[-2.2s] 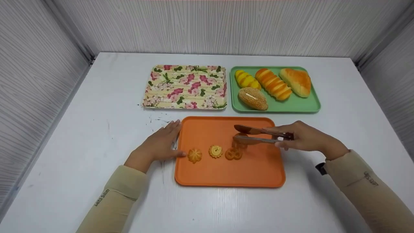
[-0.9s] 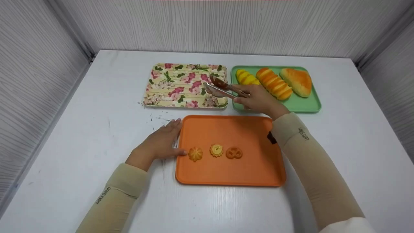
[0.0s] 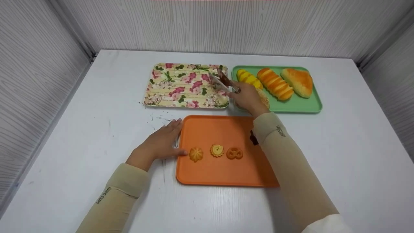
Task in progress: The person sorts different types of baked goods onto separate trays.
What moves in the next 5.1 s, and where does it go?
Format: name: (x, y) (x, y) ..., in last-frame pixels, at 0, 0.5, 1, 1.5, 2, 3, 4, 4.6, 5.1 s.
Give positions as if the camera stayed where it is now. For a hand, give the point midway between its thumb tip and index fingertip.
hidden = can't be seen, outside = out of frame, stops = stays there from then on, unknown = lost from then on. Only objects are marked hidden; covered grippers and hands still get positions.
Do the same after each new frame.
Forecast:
metal serving tongs: (228, 87) (229, 88) (231, 83) (236, 95) (247, 122) (257, 153) (253, 145) (240, 118) (231, 101)
pretzel-shaped cookie: (235, 153) (235, 153) (235, 153) (235, 153) (235, 153) (235, 153) (229, 147) (219, 116) (216, 97)
right hand: (225, 83) (225, 83) (227, 79) (236, 93) (245, 120) (256, 152) (253, 143) (241, 118) (231, 101)

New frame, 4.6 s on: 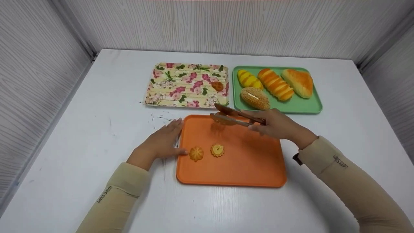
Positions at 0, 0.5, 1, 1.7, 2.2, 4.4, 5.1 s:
metal serving tongs: (241, 118) (232, 101) (231, 100) (237, 99) (241, 117) (233, 122) (222, 100)
pretzel-shaped cookie: (220, 116) (216, 97) stops
round pale scalloped cookie: (217, 150) (217, 150) (217, 150) (217, 150) (217, 150) (213, 119) (206, 95)
right hand: (241, 118) (232, 101) (231, 98) (238, 97) (240, 116) (231, 121) (219, 98)

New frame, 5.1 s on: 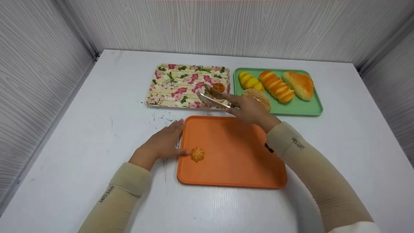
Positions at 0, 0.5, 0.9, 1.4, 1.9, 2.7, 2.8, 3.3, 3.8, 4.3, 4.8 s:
metal serving tongs: (224, 101) (221, 102) (219, 99) (218, 105) (219, 126) (216, 150) (216, 151) (216, 152) (219, 147) (222, 121) (210, 103)
golden flower-shaped cookie: (197, 154) (197, 154) (197, 154) (197, 154) (197, 154) (197, 154) (197, 154) (197, 154) (200, 147) (202, 118) (196, 99)
right hand: (221, 99) (217, 100) (216, 97) (217, 103) (218, 124) (217, 148) (216, 149) (216, 150) (220, 144) (220, 120) (210, 102)

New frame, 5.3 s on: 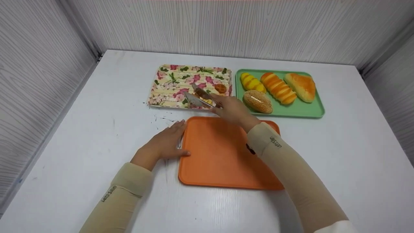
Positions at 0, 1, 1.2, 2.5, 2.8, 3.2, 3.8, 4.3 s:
metal serving tongs: (208, 101) (210, 98) (217, 96) (281, 101) (294, 109) (302, 120) (305, 136) (303, 138)
right hand: (207, 99) (211, 96) (218, 94) (278, 97) (292, 103) (300, 115) (301, 130) (300, 132)

